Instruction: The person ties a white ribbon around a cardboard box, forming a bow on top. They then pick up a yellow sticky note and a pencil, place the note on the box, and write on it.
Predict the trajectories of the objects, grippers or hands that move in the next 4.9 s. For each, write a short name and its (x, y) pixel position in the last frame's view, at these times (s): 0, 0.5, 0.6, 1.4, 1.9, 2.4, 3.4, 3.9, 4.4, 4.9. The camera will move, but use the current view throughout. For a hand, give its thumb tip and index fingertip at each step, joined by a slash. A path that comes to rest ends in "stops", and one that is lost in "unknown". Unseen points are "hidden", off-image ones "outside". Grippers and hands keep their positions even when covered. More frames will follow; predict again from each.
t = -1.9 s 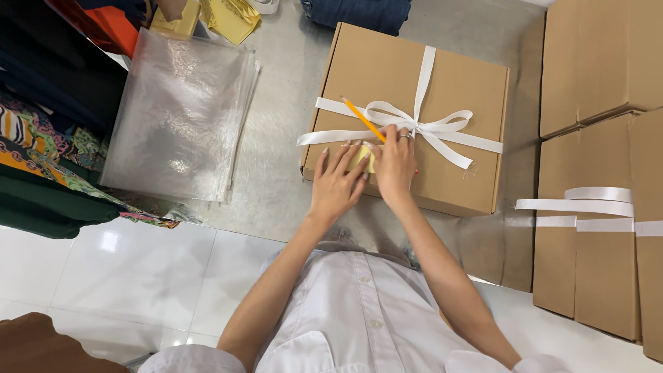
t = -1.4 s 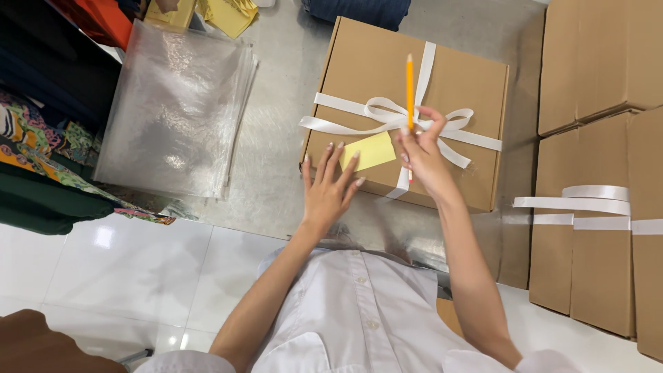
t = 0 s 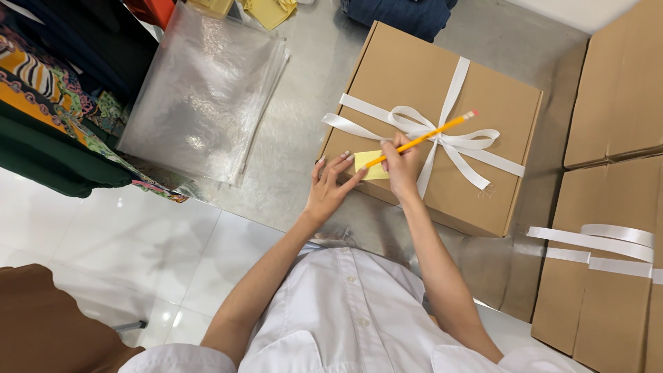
yellow pencil: (421, 140) (418, 149) (418, 150) (415, 151) (417, 153) (420, 153) (424, 154) (431, 156) stops

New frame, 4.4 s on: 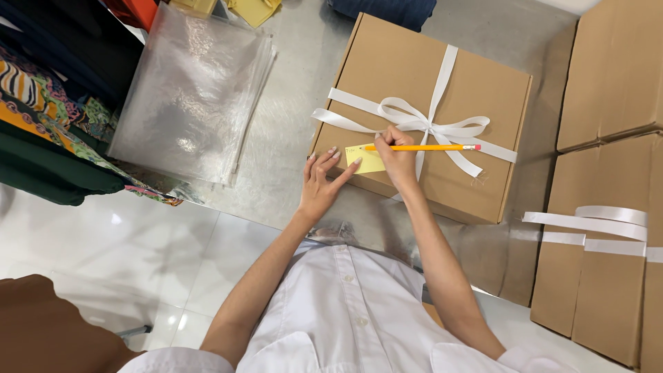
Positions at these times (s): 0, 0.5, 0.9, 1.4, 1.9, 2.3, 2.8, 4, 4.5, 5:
yellow pencil: (420, 147) (421, 148) (424, 146) (425, 149) (428, 149) (430, 149) (432, 151) (437, 155) (440, 155) (443, 157)
right hand: (378, 139)/(387, 149) (380, 138)/(388, 150) (383, 138)/(392, 150) (385, 138)/(394, 150) (388, 137)/(394, 149) (389, 138)/(396, 150) (391, 139)/(398, 151) (398, 140)/(403, 152) (403, 138)/(408, 150) (404, 142)/(410, 155)

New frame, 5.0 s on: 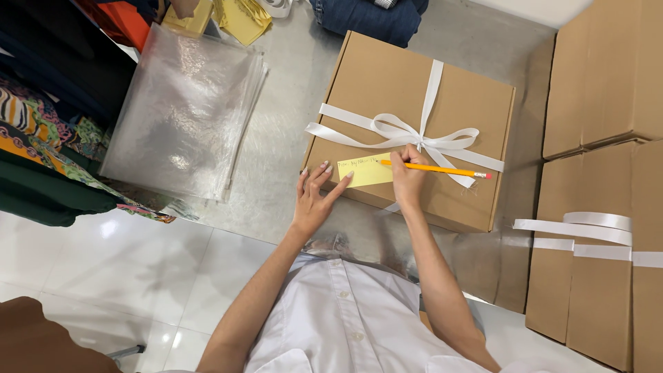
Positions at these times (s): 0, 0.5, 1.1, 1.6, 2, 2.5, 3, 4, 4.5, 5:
yellow pencil: (433, 169) (435, 170) (403, 168) (394, 170) (395, 169) (401, 165) (399, 168) (399, 164) (396, 165) (412, 172)
left hand: (333, 184)/(351, 177) (332, 184)/(352, 177) (332, 184)/(352, 176) (332, 184)/(350, 176) (334, 184)/(351, 178) (333, 185)/(351, 177) (332, 184)/(351, 177) (333, 184)/(352, 177) (331, 185)/(352, 177) (352, 191)/(356, 178)
right hand: (395, 155)/(401, 168) (398, 154)/(403, 166) (350, 160)/(358, 163) (351, 162)/(359, 173) (352, 160)/(360, 173) (356, 160)/(364, 172) (357, 162)/(365, 174) (356, 163)/(365, 173) (356, 165)/(365, 173) (365, 161)/(372, 172)

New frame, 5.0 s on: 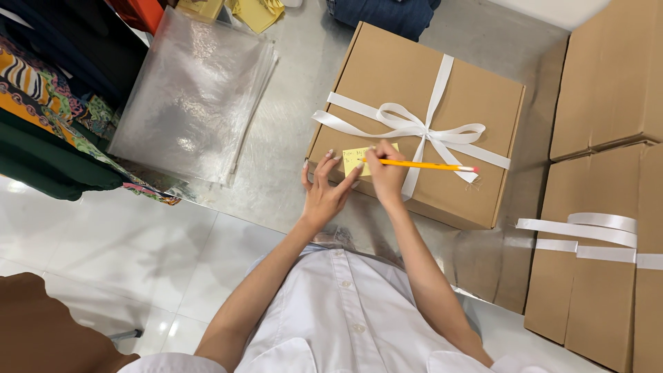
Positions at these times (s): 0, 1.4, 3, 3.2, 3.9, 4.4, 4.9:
yellow pencil: (417, 165) (417, 150) (408, 148) (405, 150) (402, 151) (403, 149) (413, 151)
right hand: (370, 152)/(378, 162) (363, 140)/(374, 159) (358, 145)/(367, 157) (355, 144)/(363, 156) (356, 146)/(364, 158) (358, 147)/(365, 158) (366, 146)/(372, 157)

